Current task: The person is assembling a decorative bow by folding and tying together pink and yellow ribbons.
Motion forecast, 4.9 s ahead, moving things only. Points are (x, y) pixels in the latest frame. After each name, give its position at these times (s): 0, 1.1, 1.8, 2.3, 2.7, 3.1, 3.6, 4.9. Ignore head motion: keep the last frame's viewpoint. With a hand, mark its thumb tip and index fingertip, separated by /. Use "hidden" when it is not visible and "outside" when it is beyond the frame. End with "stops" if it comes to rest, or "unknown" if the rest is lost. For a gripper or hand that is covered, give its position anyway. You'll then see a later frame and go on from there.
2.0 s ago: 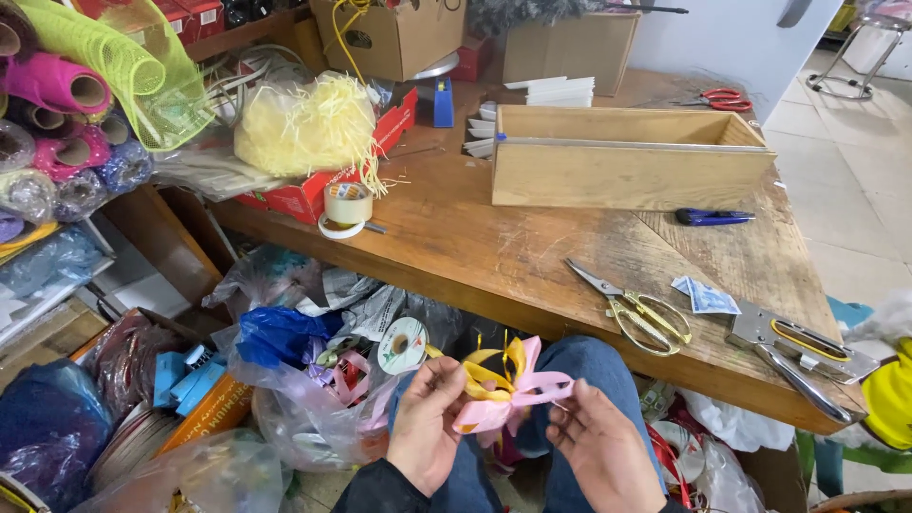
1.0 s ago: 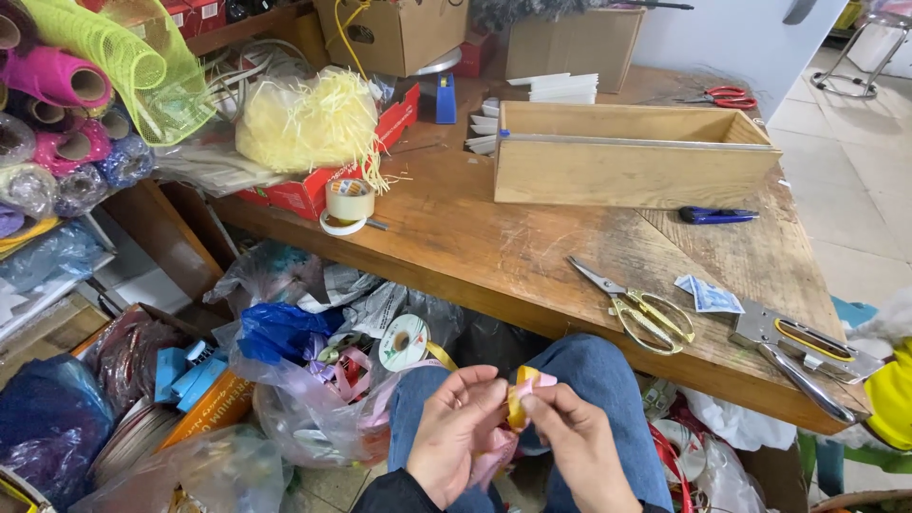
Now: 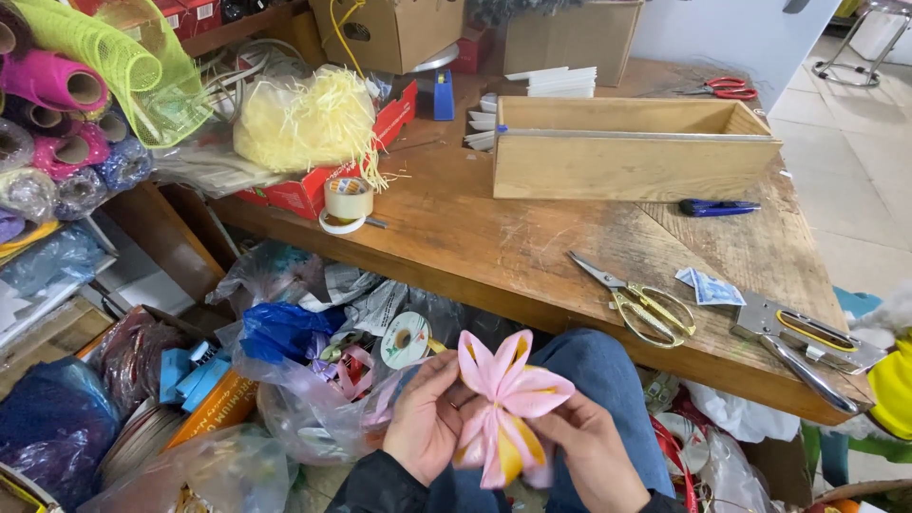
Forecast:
pink and yellow ribbon bow: (500, 402) (516, 412) (517, 413) (521, 413) (530, 411) (550, 415) (534, 404) (554, 433)
left hand: (455, 365)/(454, 358) (518, 410)/(505, 391) (517, 409)/(532, 388) (521, 405)/(521, 381) (527, 405)/(513, 382) (528, 406)/(497, 373) (493, 373)/(493, 398) (514, 399)/(520, 393)
right hand: (533, 413)/(527, 382) (563, 412)/(545, 396) (572, 409)/(567, 397) (569, 412)/(562, 387) (583, 401)/(566, 405) (581, 402)/(572, 403) (597, 386)/(562, 389) (611, 378)/(601, 404)

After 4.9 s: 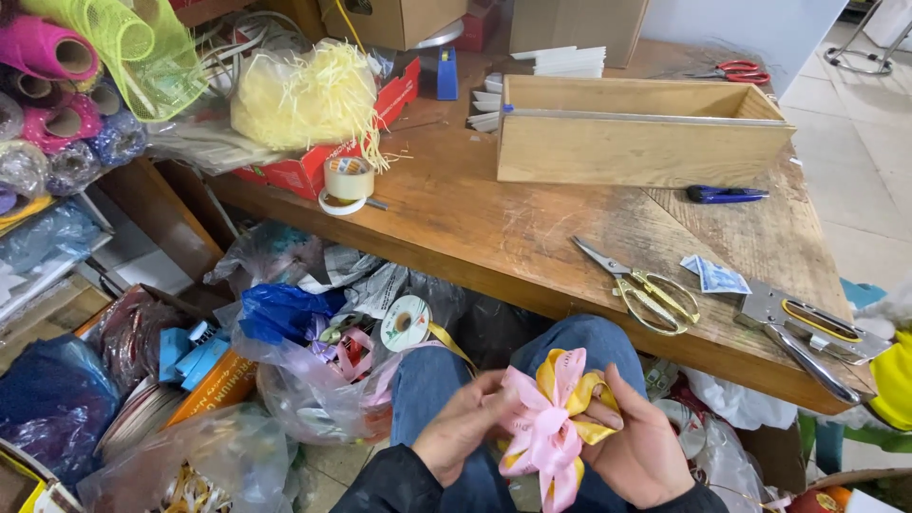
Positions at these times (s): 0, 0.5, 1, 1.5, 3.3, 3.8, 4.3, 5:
pink and yellow ribbon bow: (551, 419) (516, 393) (530, 401) (538, 412) (477, 362) (459, 369) (468, 345) (508, 362)
left hand: (512, 385)/(518, 378) (506, 383)/(507, 378) (520, 399)/(519, 386) (503, 382)/(498, 379) (436, 337)/(440, 313) (426, 346)/(428, 325) (425, 336)/(439, 317) (502, 374)/(493, 365)
right hand: (610, 366)/(600, 391) (568, 398)/(555, 377) (604, 367)/(561, 390) (565, 394)/(557, 379) (717, 429)/(723, 431) unknown

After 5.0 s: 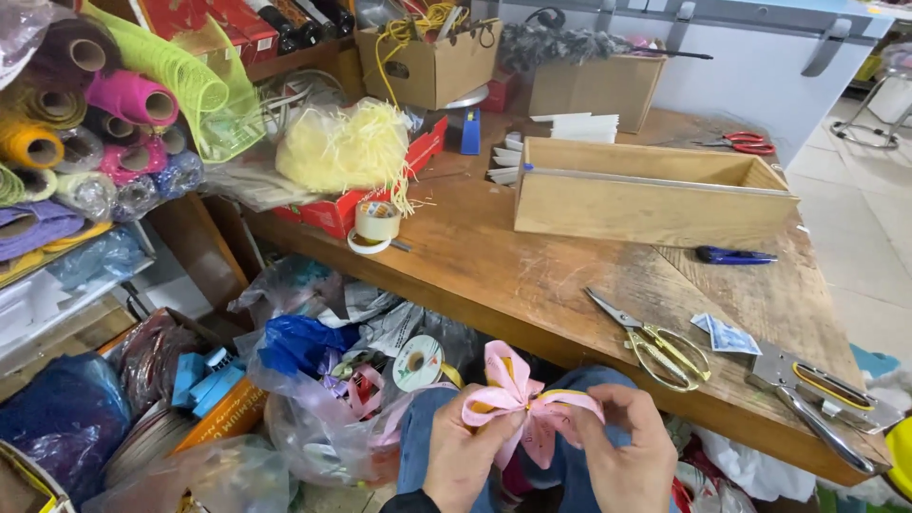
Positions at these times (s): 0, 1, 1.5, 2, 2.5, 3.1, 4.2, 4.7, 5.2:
pink and yellow ribbon bow: (527, 405) (546, 432) (545, 444) (592, 418) (659, 385) (658, 386) (573, 355) (592, 375) (587, 396)
left hand: (521, 416)/(513, 407) (534, 435)/(522, 425) (546, 447)/(532, 434) (512, 401)/(529, 405) (607, 447)/(592, 414) (659, 463)/(651, 462) (582, 371)/(579, 368) (589, 391)/(581, 374) (598, 390)/(588, 381)
right hand: (578, 409)/(588, 397) (558, 431)/(565, 416) (565, 443)/(553, 433) (620, 402)/(600, 397) (690, 372)/(671, 360) (695, 378)/(683, 385) (620, 443)/(624, 427) (613, 455)/(611, 460) (589, 482)/(619, 443)

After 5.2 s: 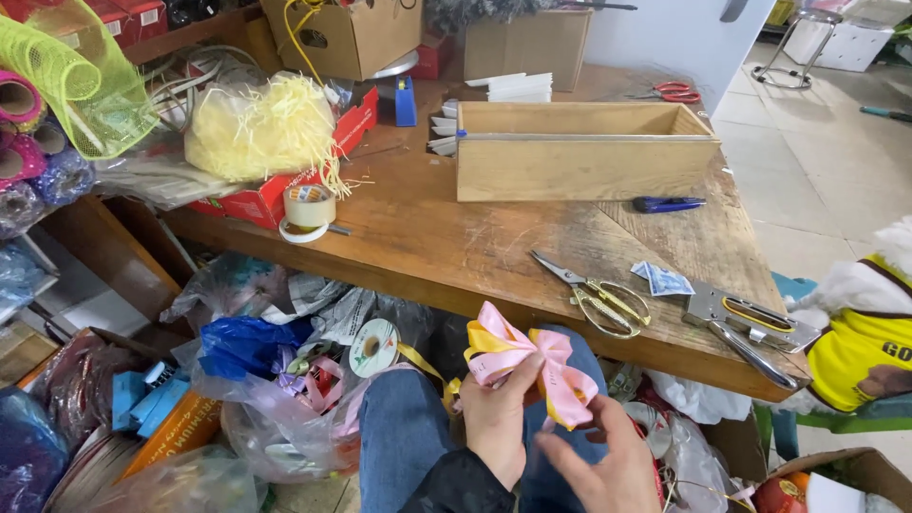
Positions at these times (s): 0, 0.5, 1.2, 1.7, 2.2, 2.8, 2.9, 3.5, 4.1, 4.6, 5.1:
pink and yellow ribbon bow: (530, 362) (537, 372) (523, 367) (530, 357) (583, 336) stops
gold-handled scissors: (593, 292) (593, 292) (593, 292) (593, 292) (593, 292) (593, 288) (592, 288) (714, 463) outside (658, 506) (658, 510)
left hand: (540, 355)/(531, 347) (554, 361)/(541, 355) (525, 355)/(517, 348) (533, 344)/(532, 344) (594, 398)/(570, 392) (590, 406)/(594, 391) (590, 409)/(593, 391) (597, 428)/(587, 408) (600, 436)/(581, 413) stops
right hand: (541, 444)/(568, 401) (591, 382)/(592, 373) (555, 421)/(551, 398) (572, 421)/(569, 426) (594, 387)/(591, 388) (621, 306)/(624, 292) (603, 307)/(611, 283) (702, 483)/(674, 467) outside outside outside

